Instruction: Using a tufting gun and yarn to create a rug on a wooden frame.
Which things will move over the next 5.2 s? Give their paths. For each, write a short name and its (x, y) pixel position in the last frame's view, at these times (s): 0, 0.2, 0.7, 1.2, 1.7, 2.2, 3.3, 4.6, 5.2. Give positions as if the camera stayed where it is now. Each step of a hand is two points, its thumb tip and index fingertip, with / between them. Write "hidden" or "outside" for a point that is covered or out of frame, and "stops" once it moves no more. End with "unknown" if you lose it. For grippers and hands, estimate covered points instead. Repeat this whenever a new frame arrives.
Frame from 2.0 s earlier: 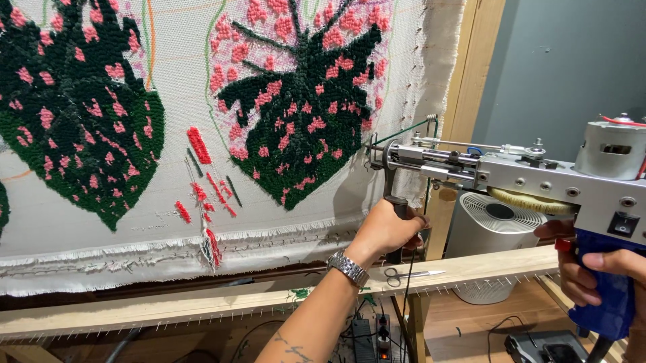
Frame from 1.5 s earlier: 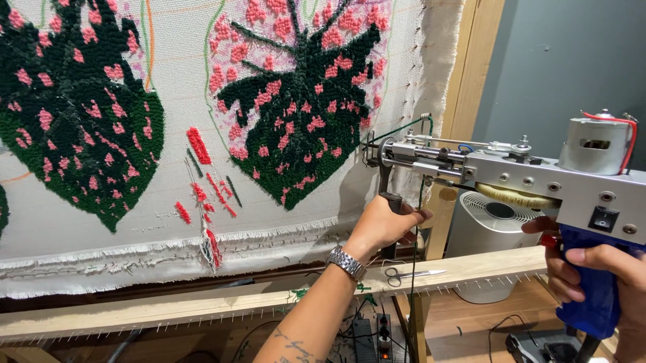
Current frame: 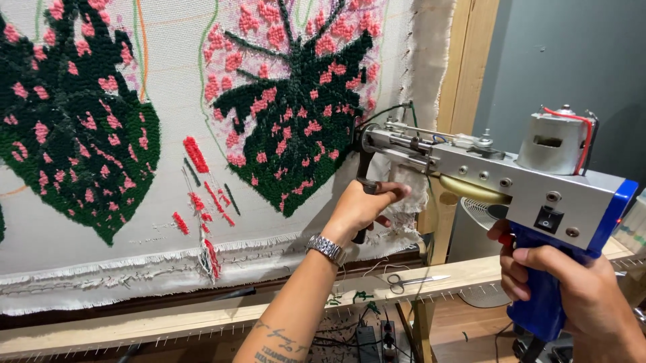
silver and blue tufting gun: (500, 179) (499, 177) (529, 178) (546, 167) (537, 182) (530, 184) (511, 181) (510, 178) (532, 178)
green yarn strand: (387, 111) (391, 110) (399, 113) (410, 101) (407, 129) (402, 134) (393, 127) (395, 110) (410, 114)
left hand: (404, 191)/(406, 190) (406, 188)/(402, 189) (418, 198)/(432, 183) (429, 203)/(440, 204) (432, 221)/(442, 224) (433, 223)/(436, 227) (419, 206)/(425, 205) (415, 186)/(412, 190) (430, 199)/(439, 185)
right hand: (519, 251)/(501, 236) (518, 251)/(498, 235) (578, 266)/(541, 234) (613, 259)/(553, 221) (602, 268)/(557, 236) (591, 264)/(547, 237) (557, 259)/(532, 241) (537, 255)/(511, 238) (593, 271)/(558, 262)

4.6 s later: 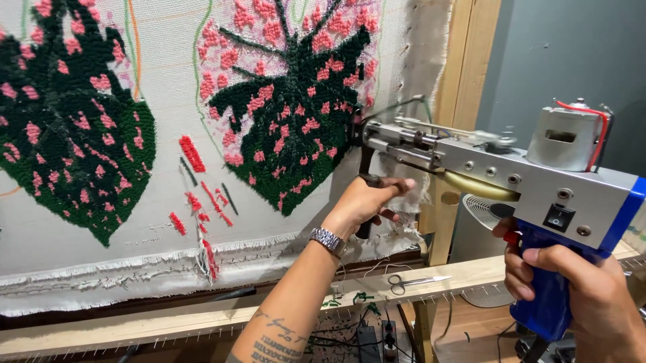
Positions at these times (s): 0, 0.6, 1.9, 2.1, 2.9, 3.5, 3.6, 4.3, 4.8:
silver and blue tufting gun: (505, 175) (528, 176) hidden (555, 150) (555, 160) (535, 180) (529, 183) (492, 201) (442, 209)
green yarn strand: (391, 108) (407, 112) hidden (435, 82) (440, 100) (418, 140) (415, 143) (374, 169) (343, 184)
left hand: (410, 184)/(409, 188) (426, 197)/(434, 183) (342, 154)/(342, 147) (347, 165)/(345, 162) (345, 159)/(361, 117) (328, 111)/(355, 83) (328, 110)/(355, 83) (276, 176)/(288, 161) (355, 230)/(358, 242)
right hand: (531, 252)/(506, 235) (590, 268)/(555, 259) unknown

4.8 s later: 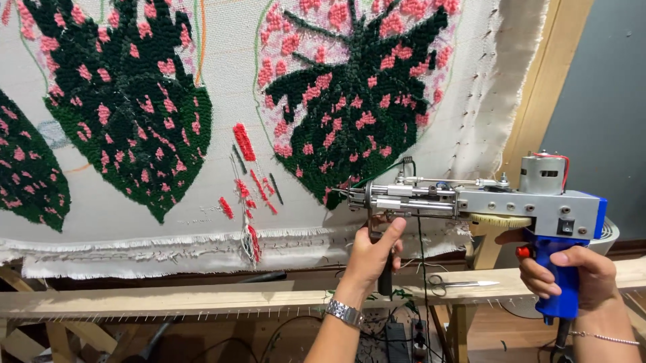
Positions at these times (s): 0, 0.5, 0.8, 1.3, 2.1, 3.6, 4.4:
silver and blue tufting gun: (495, 207) (494, 212) (494, 226) (471, 235) (456, 294) (421, 338) (423, 335)
green yarn strand: (386, 172) (377, 175) (363, 180) (341, 160) (352, 174) (402, 248) (398, 247)
left hand: (398, 221)/(398, 234) (412, 238)/(413, 225) (398, 250)/(411, 235) (361, 217)/(374, 212) (335, 223)/(337, 222) (361, 274)/(374, 256) (365, 273)/(377, 254)
right hand: (560, 257)/(517, 241) (574, 273)/(527, 261) (573, 288)/(537, 265) (417, 288)/(412, 289) (371, 284)/(373, 280) (419, 239)/(399, 247) (414, 247)/(398, 249)

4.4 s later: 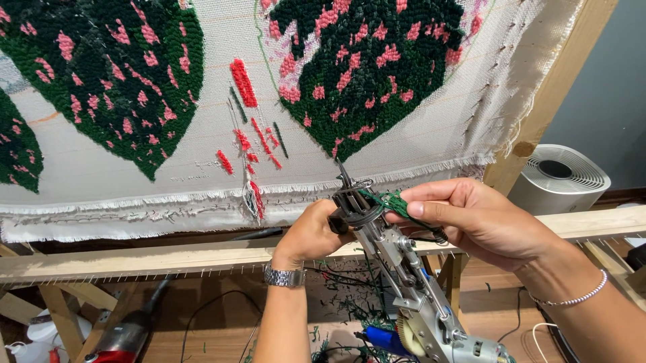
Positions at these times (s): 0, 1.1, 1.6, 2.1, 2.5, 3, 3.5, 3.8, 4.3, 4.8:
silver and blue tufting gun: (419, 292) (420, 292) (463, 218) (465, 158) (493, 174) (555, 176) (574, 175) (576, 175) (578, 173) (576, 168)
green yarn strand: (394, 205) (396, 207) (330, 126) (330, 118) (355, 125) (406, 120) (420, 115) (412, 115) (416, 111) (416, 110)
left hand: (357, 233)/(370, 213) (358, 235)/(366, 217) (353, 197)/(359, 191) (356, 182)/(365, 177) (381, 192)/(389, 186) (430, 201)/(441, 200) (461, 205)/(464, 203) (463, 201)/(460, 205) (450, 205)/(463, 202) (449, 206)/(454, 207)
right hand: (415, 204)/(395, 207) (424, 191)/(410, 182) (510, 206)/(476, 212) (541, 196)/(489, 205) (569, 220)/(519, 226) (627, 227)/(562, 224) (637, 238)/(584, 241) (634, 239)/(573, 232) (642, 238)/(579, 232) (642, 235)/(580, 230)

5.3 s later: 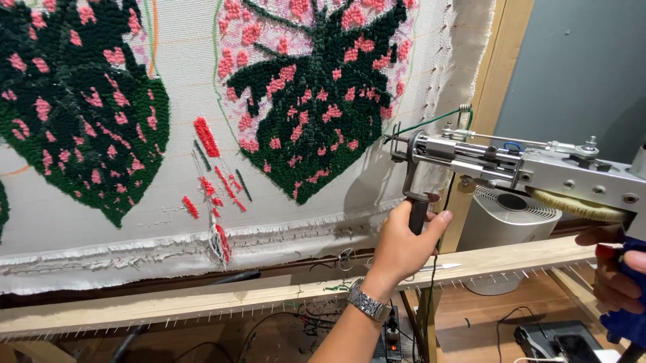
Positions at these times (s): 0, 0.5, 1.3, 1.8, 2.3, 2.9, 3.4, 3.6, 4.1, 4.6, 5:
silver and blue tufting gun: (555, 182) (550, 180) (551, 187) (541, 186) (545, 182) (563, 175) (570, 178) (570, 177) (549, 185) (542, 181) (531, 181)
green yarn strand: (426, 122) (427, 121) (419, 121) (419, 117) (423, 113) (429, 99) (436, 105) (435, 102) (417, 123) (413, 123) (407, 120)
left hand: (448, 215)/(437, 204) (445, 210)/(435, 203) (425, 199)/(427, 203) (420, 195)/(421, 198) (419, 190)/(421, 189) (430, 188)/(431, 182) (460, 201)/(471, 188) (458, 205)/(469, 206) (445, 217)/(456, 220) (439, 221)/(446, 227) (436, 210)/(437, 209)
right hand: (626, 252)/(576, 242) (621, 258)/(571, 242) (593, 264)/(562, 252) (576, 260)/(552, 256) (583, 258)/(560, 262) (613, 262)/(595, 270) (636, 259)/(594, 252) unknown

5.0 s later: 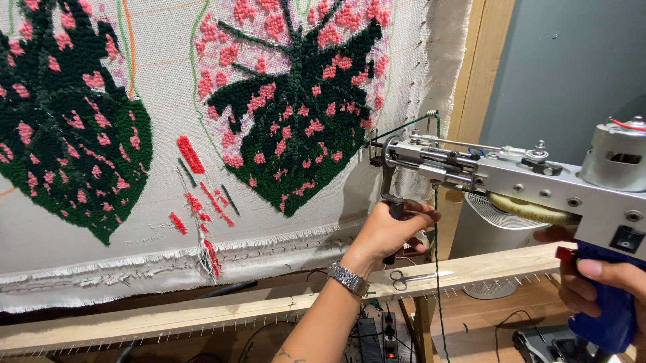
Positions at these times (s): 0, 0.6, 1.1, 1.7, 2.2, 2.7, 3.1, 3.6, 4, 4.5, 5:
silver and blue tufting gun: (527, 186) (516, 184) (518, 182) (540, 186) (560, 184) (530, 187) (525, 185) (526, 184) (521, 185) (509, 186) (505, 183)
green yarn strand: (402, 127) (398, 120) (405, 115) (415, 120) (423, 109) (401, 127) (401, 125) (401, 124) (399, 125) (393, 115) (392, 113)
left hand: (432, 217)/(434, 216) (418, 204)/(419, 201) (420, 197)/(419, 186) (440, 204)/(439, 181) (450, 215)/(462, 216) (432, 216)/(443, 217) (427, 219)/(435, 224) (434, 216)/(438, 214) (429, 215)/(435, 213) (416, 197)/(422, 198) (412, 197)/(420, 193)
right hand: (582, 263)/(547, 244) (554, 260)/(533, 250) (555, 260)/(531, 249) (606, 273)/(561, 252) (628, 270)/(629, 302) (589, 267)/(549, 242) (583, 264)/(543, 241) (586, 263)/(547, 243) (577, 263)/(541, 245) (550, 259)/(529, 235) (545, 261)/(523, 242)

